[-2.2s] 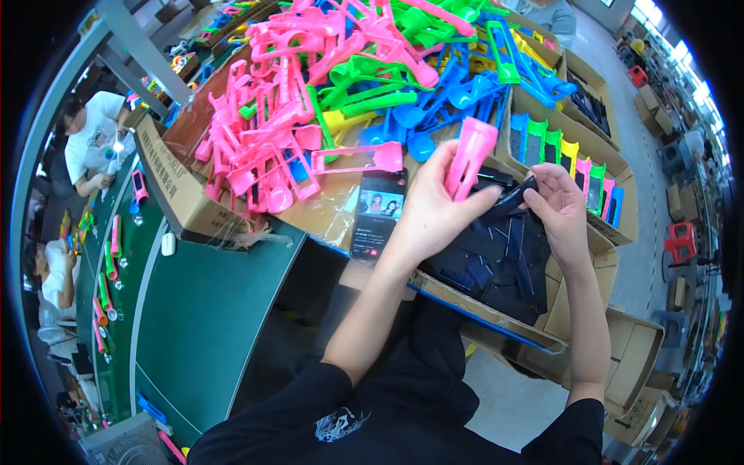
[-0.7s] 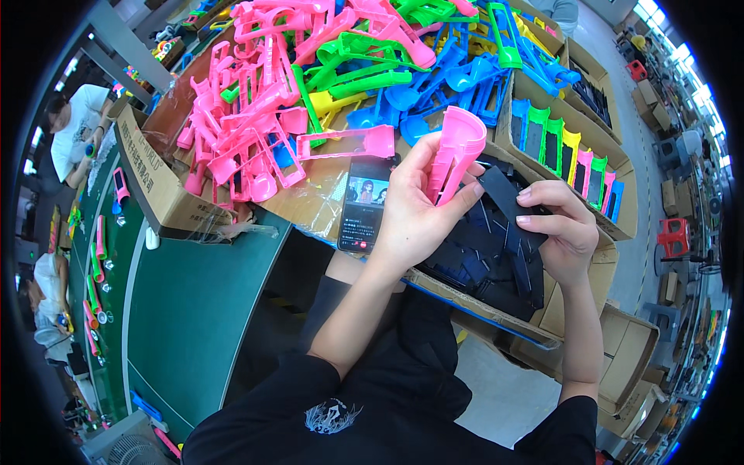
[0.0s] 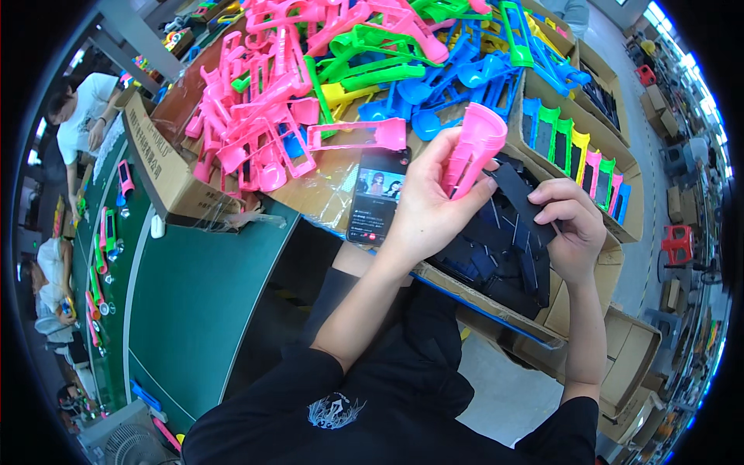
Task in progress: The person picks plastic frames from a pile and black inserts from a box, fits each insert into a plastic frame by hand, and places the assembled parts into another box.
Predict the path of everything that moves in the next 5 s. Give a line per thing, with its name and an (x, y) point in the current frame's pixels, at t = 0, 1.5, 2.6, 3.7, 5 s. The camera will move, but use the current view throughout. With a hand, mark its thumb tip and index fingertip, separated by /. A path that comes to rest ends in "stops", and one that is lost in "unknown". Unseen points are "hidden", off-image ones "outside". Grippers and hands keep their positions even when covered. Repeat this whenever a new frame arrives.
pink plastic frame: (472, 152) (493, 168) (510, 178) (531, 210) (536, 206)
black rectangular insert: (523, 202) (536, 201) (513, 211) (519, 227) (522, 222)
left hand: (494, 188)/(482, 136) (494, 205)/(501, 156) (511, 193)/(513, 157) (522, 202)/(529, 176) (519, 216)/(523, 184)
right hand: (531, 220)/(541, 218) (545, 214)/(561, 203) (517, 219)/(525, 212) (523, 236)/(551, 164) (532, 202)/(547, 184)

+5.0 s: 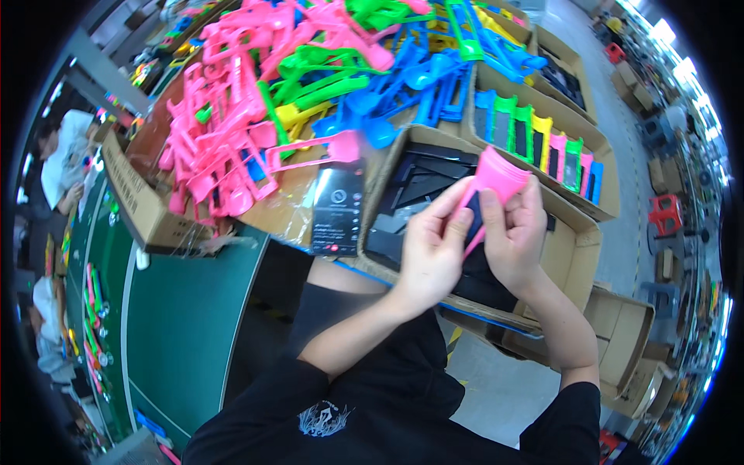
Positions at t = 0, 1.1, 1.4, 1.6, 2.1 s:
pink plastic frame: (488, 198) (485, 189) (463, 169) (465, 179) (463, 182)
black rectangular insert: (475, 215) (482, 207) (463, 191) (459, 203) (458, 202)
left hand: (471, 210)/(473, 177) (472, 212)/(468, 181) (461, 203)/(447, 157) (462, 219)/(457, 163) (468, 221)/(457, 172)
right hand: (482, 194)/(496, 174) (496, 191)/(499, 163) (457, 233)/(457, 195) (458, 241)/(459, 217) (454, 235)/(469, 221)

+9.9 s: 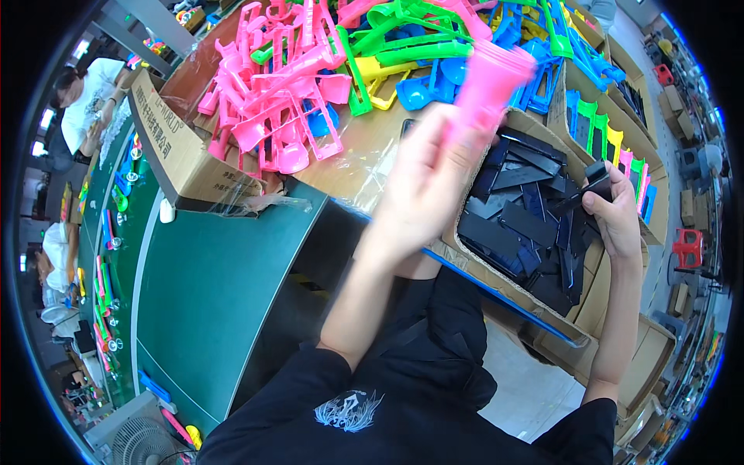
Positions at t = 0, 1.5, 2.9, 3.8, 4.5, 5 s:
pink plastic frame: (482, 99) (551, 172) (558, 173) (565, 182) (570, 182) (572, 187)
black rectangular insert: (578, 195) (570, 192) (562, 205) (561, 213) (562, 207) (564, 213)
black rectangular insert: (599, 180) (593, 190) (593, 198) (601, 188) (610, 194) (610, 210)
left hand: (470, 132)/(480, 132) (558, 198)/(559, 186) (564, 203)/(569, 169) (561, 205)/(569, 167) (563, 201)/(572, 170) (566, 208)/(576, 181)
right hand: (581, 197)/(589, 173) (583, 187)/(574, 187) (572, 201)/(573, 202) (588, 185)/(584, 165) (616, 178)/(596, 178) (588, 193)/(585, 169)

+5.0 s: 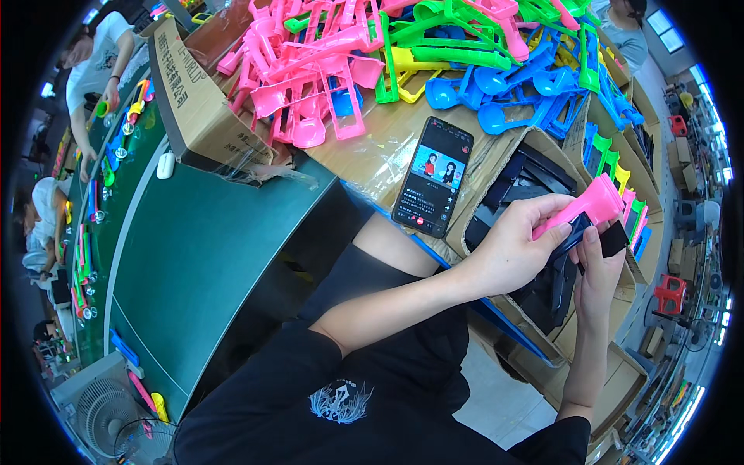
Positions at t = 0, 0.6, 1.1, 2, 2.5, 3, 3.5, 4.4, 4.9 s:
pink plastic frame: (579, 213) (586, 226) (596, 230) (593, 228) (587, 228) (582, 233) (582, 233) (585, 227) (584, 223)
black rectangular insert: (570, 236) (570, 242) (575, 245) (572, 252) (567, 255) (564, 256) (564, 255) (568, 250) (569, 241)
black rectangular insert: (611, 241) (613, 252) (612, 266) (613, 261) (613, 259) (609, 259) (606, 259) (609, 259) (604, 253)
left hand: (573, 231)/(586, 208) (578, 234)/(591, 210) (573, 245)/(580, 212) (582, 246)/(592, 224) (581, 247)/(584, 221) (581, 254)/(589, 229) (577, 264)/(589, 230) (582, 257)/(591, 224) (572, 248)/(576, 205)
right hand: (595, 222)/(594, 199) (596, 239)/(606, 211) (599, 243)/(611, 219) (596, 253)/(599, 214) (598, 244)/(604, 209) (597, 253)/(598, 208) (588, 251)/(595, 208) (592, 242)/(605, 207) (593, 235)/(597, 204)

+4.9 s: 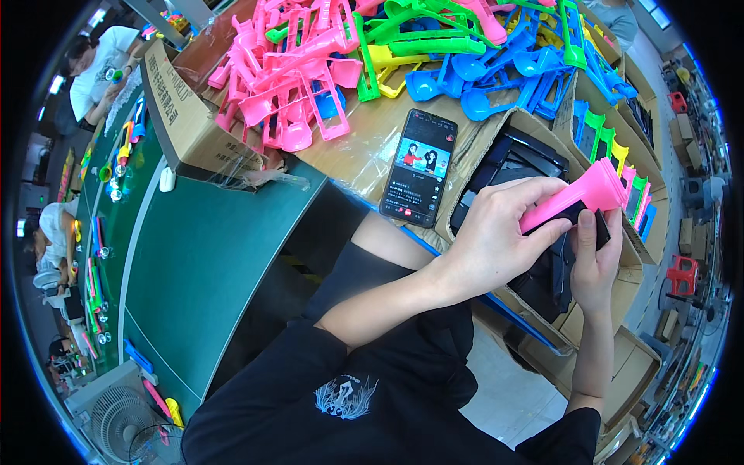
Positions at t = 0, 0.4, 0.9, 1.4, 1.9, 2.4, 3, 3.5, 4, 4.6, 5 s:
pink plastic frame: (574, 200) (572, 202) (575, 221) (582, 206) (571, 187) (553, 186) (536, 185) (661, 223) (651, 214) hidden hidden
black rectangular insert: (560, 220) (564, 221) (560, 237) (570, 222) (568, 205) (546, 208) (540, 212) hidden hidden hidden hidden
black rectangular insert: (600, 230) (604, 225) (608, 243) (608, 231) (597, 224) (585, 234) (574, 234) (632, 226) (661, 221) (654, 206) (645, 203)
left hand: (563, 227)/(563, 181) (564, 234)/(560, 197) (570, 230)/(582, 204) (567, 227)/(565, 197) (563, 223)/(558, 186) (559, 211)/(552, 166) (556, 217)/(549, 170) (318, 102)/(292, 99) (339, 116)/(319, 104) (315, 110)/(312, 99) (312, 111)/(312, 101)
right hand: (586, 212)/(589, 180) (588, 212)/(583, 181) (583, 230)/(602, 195) (587, 213)/(591, 189) (579, 217)/(578, 190) (544, 252)/(556, 232) (541, 254)/(553, 235) (652, 231)/(659, 237) (676, 205)/(658, 190) (676, 184)/(647, 168) (667, 186)/(638, 161)

